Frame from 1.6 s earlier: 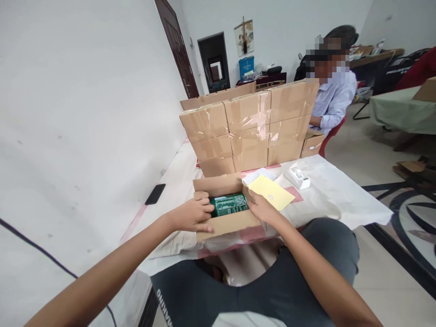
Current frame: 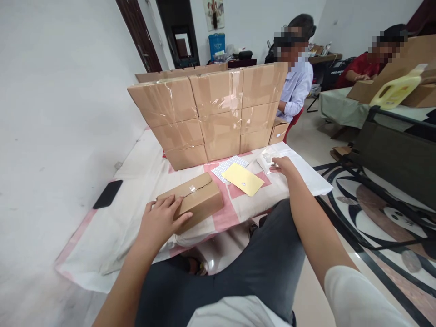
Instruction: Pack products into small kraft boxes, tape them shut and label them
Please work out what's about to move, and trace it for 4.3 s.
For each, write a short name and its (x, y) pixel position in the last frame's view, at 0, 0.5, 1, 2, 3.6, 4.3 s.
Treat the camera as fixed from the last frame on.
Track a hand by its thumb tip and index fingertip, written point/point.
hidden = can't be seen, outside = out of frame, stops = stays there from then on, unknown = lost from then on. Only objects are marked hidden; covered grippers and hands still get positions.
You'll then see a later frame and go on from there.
small kraft box: (192, 203) (192, 201) (192, 201) (183, 200) (193, 208) (191, 203)
left hand: (187, 212)/(181, 199) (186, 212)/(181, 199) (186, 208)/(180, 197) (190, 209)/(188, 215) (186, 196)/(181, 185) (193, 188)/(186, 185)

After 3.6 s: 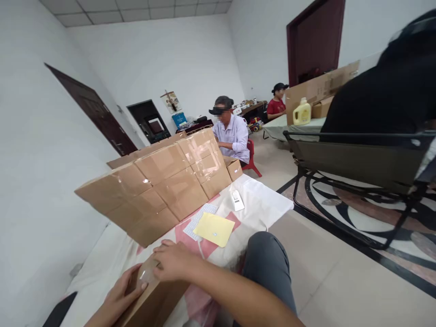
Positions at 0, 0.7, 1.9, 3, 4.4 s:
small kraft box: (155, 292) (154, 285) (154, 289) (103, 314) (103, 314)
white label sticker sheet: (198, 221) hidden (197, 203) (185, 253) (185, 261)
left hand: (145, 278)/(144, 264) (151, 264)/(147, 262) (147, 264)/(147, 262) (172, 235)/(169, 221) (151, 246)/(156, 248)
right hand: (153, 272)/(153, 263) (187, 231)/(189, 226) (205, 201)/(204, 205) (174, 229)/(166, 210) (177, 244)/(150, 227)

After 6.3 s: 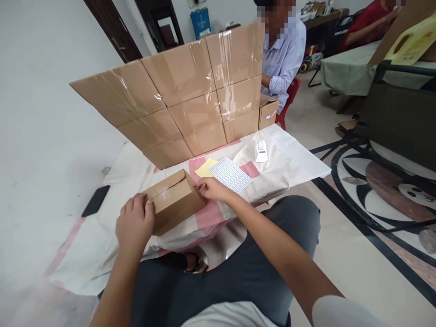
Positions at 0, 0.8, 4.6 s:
left hand: (149, 202)/(147, 197) (146, 202)/(146, 195) (148, 147)/(151, 149)
right hand: (201, 192)/(194, 192) (200, 194)/(190, 179) (147, 134)/(151, 124)

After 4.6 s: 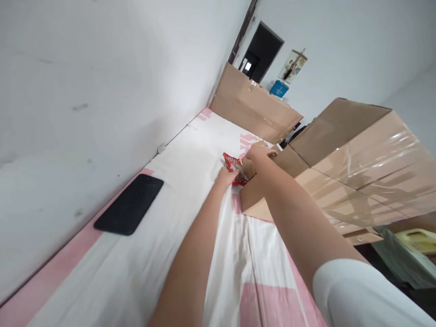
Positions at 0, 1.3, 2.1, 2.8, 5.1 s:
small kraft box: (253, 165) outside outside hidden outside
red snack bag: (234, 168) hidden outside outside hidden
right hand: (248, 158)/(257, 151) outside unknown

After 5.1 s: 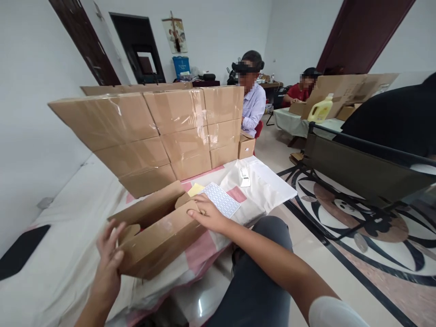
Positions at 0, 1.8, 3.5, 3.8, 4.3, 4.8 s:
small kraft box: (157, 233) (169, 223) (170, 226) (168, 225) (158, 222) (162, 226)
right hand: (186, 215)/(184, 208) (249, 169)/(250, 173) unknown

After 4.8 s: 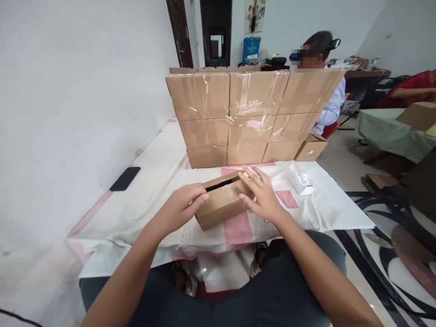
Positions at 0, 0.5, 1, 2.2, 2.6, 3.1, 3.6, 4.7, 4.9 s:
small kraft box: (223, 199) (219, 201) (220, 199) (221, 199) (226, 199) (205, 210) stops
white label sticker sheet: (267, 186) (267, 186) (267, 186) (267, 186) (262, 198) (259, 193) (287, 205) (292, 213) (282, 206)
left hand: (207, 195)/(201, 207) (231, 192)/(220, 191) (228, 188)/(217, 184) (226, 188)/(211, 182) (230, 189)/(216, 185) (206, 192)/(198, 191) (277, 182)/(277, 181) (260, 183)/(258, 180) (250, 181)/(249, 183)
right hand: (242, 193)/(239, 177) (234, 200)/(229, 184) (234, 200)/(230, 185) (237, 201)/(232, 187) (264, 190)/(274, 185) (270, 183)/(268, 183) (292, 188)/(291, 188) (282, 191)/(290, 204) (274, 181)/(273, 179)

